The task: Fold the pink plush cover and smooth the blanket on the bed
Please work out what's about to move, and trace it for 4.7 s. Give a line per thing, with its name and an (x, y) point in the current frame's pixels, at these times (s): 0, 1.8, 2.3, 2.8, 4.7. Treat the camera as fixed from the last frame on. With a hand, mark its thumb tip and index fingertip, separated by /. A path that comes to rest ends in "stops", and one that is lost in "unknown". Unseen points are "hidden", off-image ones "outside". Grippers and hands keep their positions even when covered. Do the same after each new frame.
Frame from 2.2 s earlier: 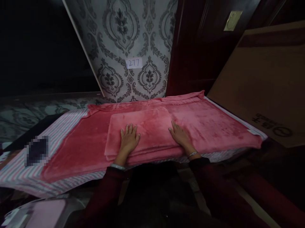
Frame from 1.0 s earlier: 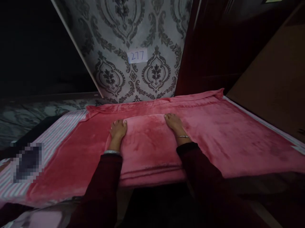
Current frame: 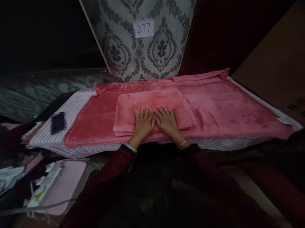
folded pink plush cover: (152, 110) (161, 85) (158, 104) (156, 113) (156, 113)
left hand: (155, 121)/(153, 112) (98, 62)/(97, 52) unknown
right hand: (156, 120)/(154, 111) (227, 45)/(225, 35) unknown

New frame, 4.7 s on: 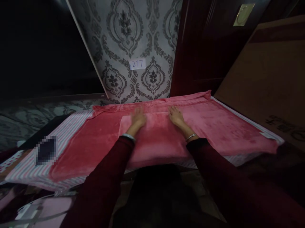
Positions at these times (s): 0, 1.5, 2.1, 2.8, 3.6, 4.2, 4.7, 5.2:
right hand: (169, 113)/(167, 107) (170, 123)/(167, 117) (170, 134)/(165, 128) (168, 123)/(164, 116) (164, 118)/(165, 115) (169, 117)/(170, 114) (168, 128)/(165, 122) (167, 132)/(164, 125)

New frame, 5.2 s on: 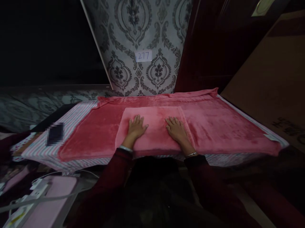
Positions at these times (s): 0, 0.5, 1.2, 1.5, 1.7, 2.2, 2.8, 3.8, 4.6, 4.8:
folded pink plush cover: (154, 126) (154, 126) (154, 126) (154, 126) (154, 126) (154, 126) (154, 126) (154, 128) (154, 114) (152, 113)
left hand: (147, 125)/(143, 118) (143, 113)/(141, 109) (150, 114)/(147, 110) (130, 115)/(127, 111) (137, 118)/(133, 113) (154, 138)/(149, 127) (122, 148)/(126, 134) (118, 143)/(122, 131) (106, 91)/(105, 90) unknown
right hand: (167, 126)/(165, 119) (169, 112)/(166, 107) (166, 116)/(164, 112) (166, 115)/(164, 112) (166, 116)/(165, 111) (164, 131)/(161, 125) (171, 148)/(170, 134) (190, 146)/(188, 131) (202, 86)/(200, 88) (190, 84)/(188, 88)

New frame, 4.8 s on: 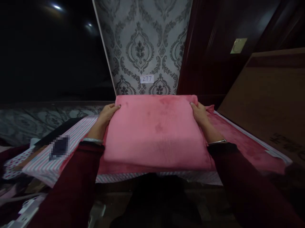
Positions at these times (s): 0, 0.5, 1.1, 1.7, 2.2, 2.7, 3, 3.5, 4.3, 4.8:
folded pink plush cover: (156, 128) (155, 138) (154, 136) stops

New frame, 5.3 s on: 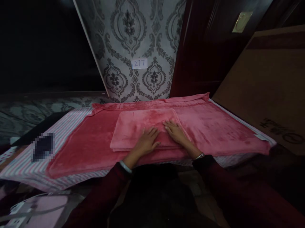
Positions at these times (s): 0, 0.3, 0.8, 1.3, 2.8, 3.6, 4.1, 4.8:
left hand: (159, 142)/(160, 131) (162, 146)/(165, 136) (134, 136)/(128, 128) (141, 116)/(139, 111) (151, 121)/(148, 114) (156, 132)/(154, 124) unknown
right hand: (165, 126)/(161, 122) (160, 130)/(155, 125) (160, 131)/(156, 125) (149, 117)/(147, 110) (158, 118)/(157, 114) (157, 127)/(154, 121) (160, 127)/(158, 121) (186, 133)/(184, 136)

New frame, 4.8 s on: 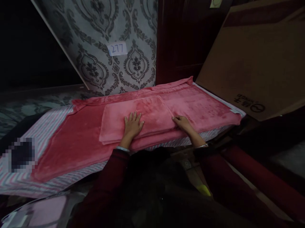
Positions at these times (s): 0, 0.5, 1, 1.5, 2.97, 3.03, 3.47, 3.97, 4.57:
right hand: (172, 118)/(171, 122) (171, 125)/(172, 125) (168, 128)/(171, 126) (169, 123)/(172, 123) (163, 111)/(161, 112) (161, 109)/(160, 110) (156, 103)/(158, 104) (158, 106)/(159, 106) (170, 122)/(169, 116)

